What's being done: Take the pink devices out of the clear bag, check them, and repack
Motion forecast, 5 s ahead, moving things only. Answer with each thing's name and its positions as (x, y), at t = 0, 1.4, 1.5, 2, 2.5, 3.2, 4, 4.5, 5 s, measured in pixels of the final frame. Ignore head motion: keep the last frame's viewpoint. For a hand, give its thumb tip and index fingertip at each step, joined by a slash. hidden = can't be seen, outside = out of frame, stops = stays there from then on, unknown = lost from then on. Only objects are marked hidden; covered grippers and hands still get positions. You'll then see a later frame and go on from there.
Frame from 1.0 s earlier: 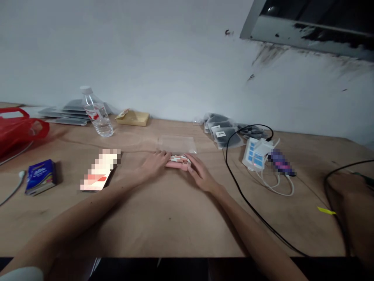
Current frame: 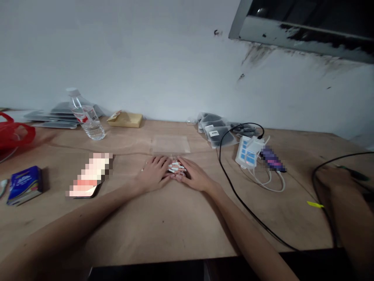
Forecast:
pink-handled beaded jump rope bundle: (175, 167) (176, 169) (176, 170) (174, 169) (175, 169) (192, 158) (185, 166) (179, 167) (173, 171)
clear plastic bag: (171, 144) (162, 146) (160, 146) (154, 151) (152, 151) (156, 159) (157, 163) (163, 165) (164, 168)
left hand: (172, 175)/(172, 161) (159, 154)/(155, 145) (158, 153)/(155, 144) (159, 155)/(158, 150) (156, 156)/(154, 144) (165, 173)/(163, 152) (164, 175)/(165, 153) (168, 178)/(168, 155) (170, 182)/(170, 158)
right hand: (176, 177)/(175, 157) (183, 178)/(176, 162) (183, 179)/(177, 161) (172, 179)/(171, 163) (177, 177)/(174, 163) (191, 162)/(192, 152) (185, 170)/(181, 160) (186, 168)/(184, 152) (184, 163)/(186, 148)

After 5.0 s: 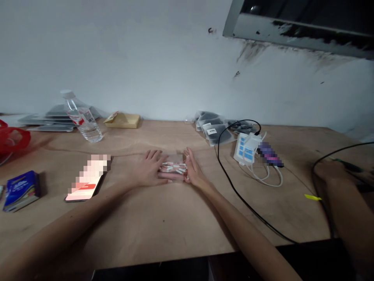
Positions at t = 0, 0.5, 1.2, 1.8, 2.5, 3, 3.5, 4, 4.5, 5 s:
pink-handled beaded jump rope bundle: (172, 170) (169, 166) (167, 169) (166, 169) (164, 168) (161, 162) (162, 163) (162, 164) (169, 168) (173, 166)
clear plastic bag: (163, 168) (160, 164) (163, 168) (163, 168) (161, 167) (162, 162) (159, 162) (160, 162) (167, 168) (173, 167)
left hand: (169, 182)/(169, 157) (165, 176)/(166, 154) (170, 181)/(168, 158) (169, 181)/(167, 157) (167, 180)/(168, 157) (166, 170)/(164, 152) (167, 173)/(163, 152) (168, 174)/(162, 152) (162, 163)/(162, 164) (161, 165)/(160, 157)
right hand: (183, 162)/(184, 147) (186, 167)/(182, 155) (179, 171)/(176, 160) (177, 177)/(176, 161) (184, 166)/(180, 158) (186, 160)/(182, 154) (173, 179)/(174, 157) (171, 175)/(172, 157) (184, 162)/(183, 153) (182, 166)/(181, 154)

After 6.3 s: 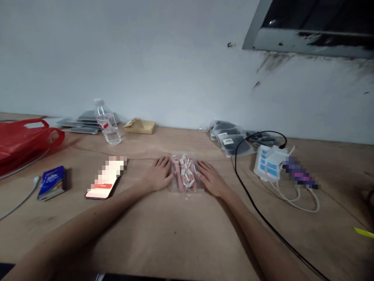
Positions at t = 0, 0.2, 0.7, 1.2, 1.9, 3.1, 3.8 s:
pink-handled beaded jump rope bundle: (185, 173) (185, 173) (184, 171) (177, 168) (178, 172) (186, 171) (193, 172)
clear plastic bag: (186, 174) (186, 174) (183, 171) (176, 167) (178, 171) (176, 168) (176, 169)
left hand: (175, 170)/(173, 160) (175, 170)/(172, 160) (175, 173)/(173, 160) (178, 168)/(171, 160) (179, 183)/(179, 161) (176, 183)/(178, 160) (176, 184)/(179, 157)
right hand: (196, 172)/(192, 162) (196, 171)/(193, 162) (198, 166)/(199, 155) (197, 171)/(196, 175) (201, 171)/(195, 164) (202, 176)/(200, 158) (200, 180)/(196, 165)

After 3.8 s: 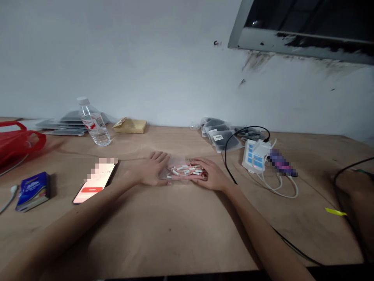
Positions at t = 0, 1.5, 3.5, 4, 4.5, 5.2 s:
pink-handled beaded jump rope bundle: (186, 171) (184, 170) (175, 165) stops
clear plastic bag: (169, 169) (152, 145) stops
left hand: (170, 185)/(172, 158) (186, 183)/(181, 163) unknown
right hand: (194, 179)/(189, 164) (195, 157)/(186, 150) (174, 142)/(163, 139) (179, 137)/(162, 145) (181, 135)/(161, 144) (183, 134)/(162, 143)

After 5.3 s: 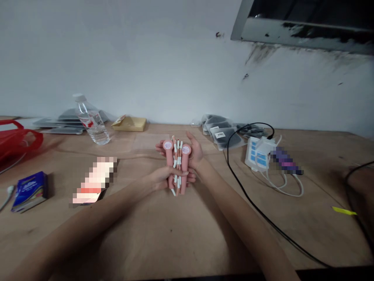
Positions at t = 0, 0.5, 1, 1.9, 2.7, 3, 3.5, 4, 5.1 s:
pink-handled beaded jump rope bundle: (177, 165) (180, 163) (182, 172) (181, 171) (180, 170) (177, 170) (178, 170) (178, 172) (194, 161)
clear plastic bag: (150, 144) (150, 144) (150, 144) (150, 144) (150, 144) (150, 144) (150, 144) (152, 144) (154, 160)
left hand: (188, 174)/(192, 173) (169, 168)/(171, 162) (184, 183)/(176, 164) (181, 177)/(179, 162) (175, 174)/(175, 161) (173, 177)/(172, 160) (174, 178)/(171, 158) (163, 159)/(161, 145) (167, 170)/(162, 149)
right hand: (184, 131)/(162, 141) (199, 154)/(191, 149) (190, 175)/(183, 161) (187, 179)/(183, 160) (186, 179)/(184, 160) (185, 173)/(182, 157) (184, 174)/(182, 158) (185, 181)/(178, 166) (191, 168)/(193, 155)

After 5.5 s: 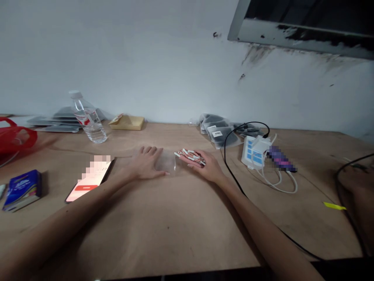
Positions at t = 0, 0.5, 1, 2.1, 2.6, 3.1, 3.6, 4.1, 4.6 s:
pink-handled beaded jump rope bundle: (191, 158) (183, 168) (182, 169) (179, 171) (173, 165) (170, 168) (168, 168) stops
clear plastic bag: (156, 162) (160, 167) (162, 167) (165, 169) (159, 164) (161, 165) stops
left hand: (169, 173)/(164, 151) (174, 181)/(168, 154) (173, 181)/(168, 154) (177, 183)/(171, 157) (169, 175)/(166, 153) (173, 177)/(166, 153) (172, 178)/(168, 153) (174, 182)/(170, 156) (173, 182)/(170, 157)
right hand: (188, 164)/(191, 153) (185, 172)/(182, 161) (186, 165)/(182, 154) (195, 153)/(188, 149) (186, 172)/(182, 157) (181, 171)/(177, 157) (185, 168)/(176, 160) (181, 168)/(176, 167) (179, 179)/(177, 161)

